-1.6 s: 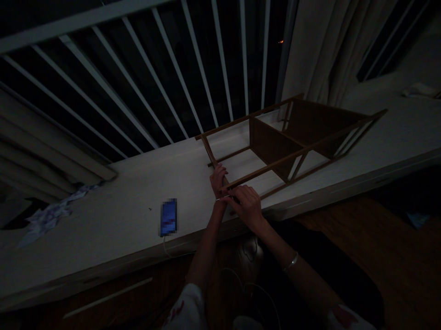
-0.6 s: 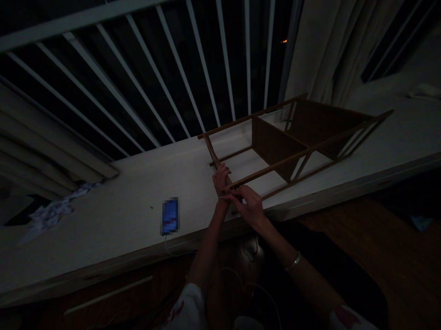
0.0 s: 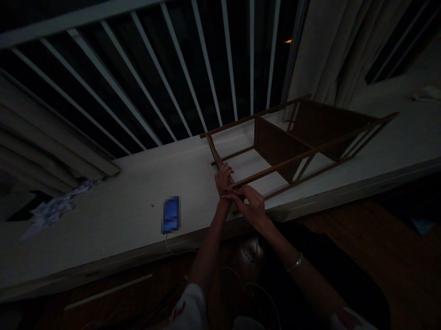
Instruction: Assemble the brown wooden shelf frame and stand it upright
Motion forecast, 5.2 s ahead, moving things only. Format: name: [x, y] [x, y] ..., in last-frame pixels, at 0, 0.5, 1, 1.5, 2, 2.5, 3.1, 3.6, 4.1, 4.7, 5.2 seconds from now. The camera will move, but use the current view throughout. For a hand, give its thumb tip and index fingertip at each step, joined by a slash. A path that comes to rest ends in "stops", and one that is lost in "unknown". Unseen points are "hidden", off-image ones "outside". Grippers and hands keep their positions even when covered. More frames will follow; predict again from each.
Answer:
small metal hex key: [228, 192] [230, 191] [233, 190] [235, 189] [237, 186] [238, 187] [241, 190] [242, 191] stops
right hand: [231, 198]/[234, 197] [233, 195]/[234, 195] [235, 193]/[240, 186] [239, 191]/[244, 185] [242, 194]/[237, 190] [245, 196]/[236, 190] [243, 194]/[239, 186] [243, 195]/[245, 188] [243, 196]/[245, 190] [243, 195]/[246, 193] [242, 194]/[245, 196]

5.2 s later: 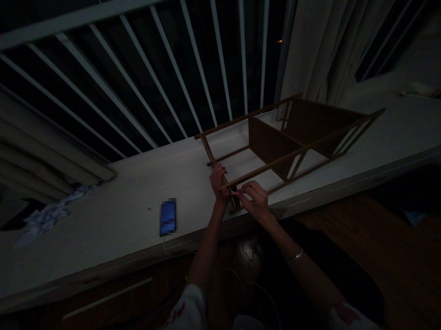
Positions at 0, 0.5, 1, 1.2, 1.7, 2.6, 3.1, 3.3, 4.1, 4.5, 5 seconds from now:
small metal hex key: [236, 193] [234, 195] [233, 198] [232, 198] [231, 198] [228, 197] [226, 198] [226, 198] stops
left hand: [224, 189]/[229, 174] [224, 189]/[229, 173] [224, 189]/[229, 174] [224, 189]/[228, 173] [224, 189]/[229, 174] [225, 182]/[228, 174] [224, 184]/[228, 174] [224, 185]/[228, 174] [223, 184]/[228, 175] [223, 184]/[228, 174] [224, 179]/[228, 174]
right hand: [235, 194]/[238, 195] [235, 195]/[238, 197] [233, 194]/[236, 197] [232, 194]/[235, 196] [231, 195]/[234, 196] [228, 195]/[233, 189] [228, 196]/[229, 196] [229, 197]/[227, 195] stops

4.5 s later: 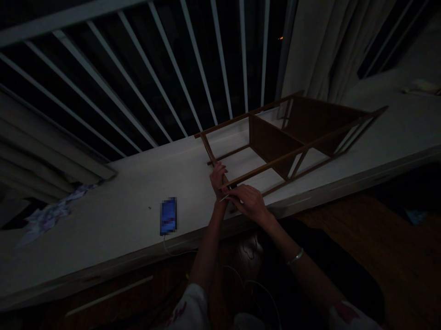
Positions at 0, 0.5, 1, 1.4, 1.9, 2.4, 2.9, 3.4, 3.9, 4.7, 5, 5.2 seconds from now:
small metal hex key: [224, 198] [223, 197] [222, 195] [222, 195] [222, 193] [225, 191] [228, 189] [230, 188] [233, 186] [237, 186] stops
right hand: [230, 199]/[227, 194] [228, 199]/[227, 195] [229, 197]/[228, 195] [229, 197]/[228, 195] [229, 196]/[229, 194] [231, 193]/[230, 193] [232, 192]/[230, 192] [232, 191]/[231, 190] [234, 190]/[235, 186] [234, 189]/[237, 183] [234, 190]/[241, 175] [235, 190]/[246, 172]

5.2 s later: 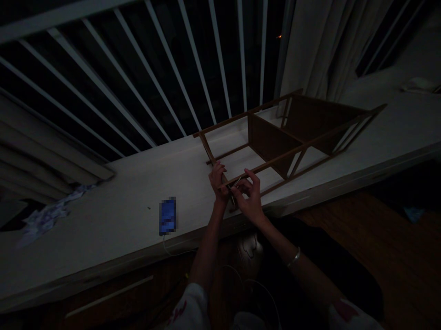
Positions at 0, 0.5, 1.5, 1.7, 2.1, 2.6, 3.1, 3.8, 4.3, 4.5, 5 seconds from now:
right hand: [234, 189]/[245, 171] [234, 190]/[233, 181] [236, 192]/[235, 180] [236, 192]/[236, 182] [236, 191]/[238, 183] [236, 190]/[238, 185] [235, 192]/[236, 191] [235, 192]/[235, 194] [235, 193]/[235, 194] [235, 193]/[233, 195] [232, 194]/[230, 192]

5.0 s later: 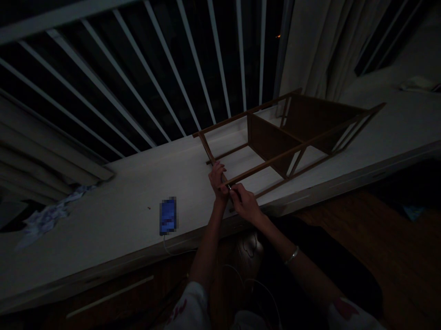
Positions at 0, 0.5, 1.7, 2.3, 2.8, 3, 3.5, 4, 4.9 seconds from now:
small metal hex key: [231, 190] [230, 190] [230, 191] [228, 194] [227, 195] [226, 195] [225, 198] [223, 198] [221, 196]
left hand: [222, 188]/[228, 172] [223, 189]/[228, 172] [223, 189]/[228, 172] [223, 186]/[228, 172] [223, 182]/[227, 172] [223, 184]/[227, 172] [223, 183]/[227, 171] [224, 178]/[227, 172] [223, 178]/[227, 172]
right hand: [232, 193]/[230, 191] [231, 193]/[230, 190] [231, 194]/[234, 190] [232, 196]/[227, 195] [231, 199]/[226, 195] [231, 200]/[225, 195] [230, 200]/[226, 195] [228, 200]/[226, 195] [225, 199]/[227, 195]

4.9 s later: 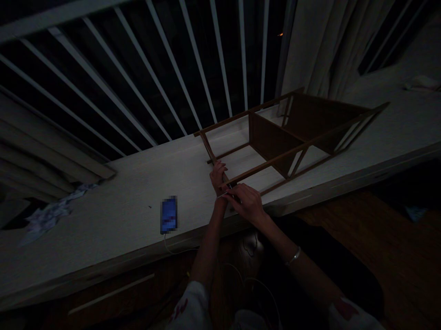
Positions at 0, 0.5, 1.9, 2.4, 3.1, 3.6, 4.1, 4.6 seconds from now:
small metal hex key: [223, 195] [222, 194] [223, 189] [226, 187] [227, 185] [228, 184] [232, 184] [232, 182]
left hand: [224, 178]/[228, 171] [224, 186]/[228, 171] [225, 185]/[228, 171] [225, 183]/[229, 171] [224, 186]/[229, 171] stops
right hand: [227, 198]/[228, 195] [225, 197]/[228, 194] [227, 192]/[230, 193] [228, 190]/[231, 192] [231, 187]/[234, 192] stops

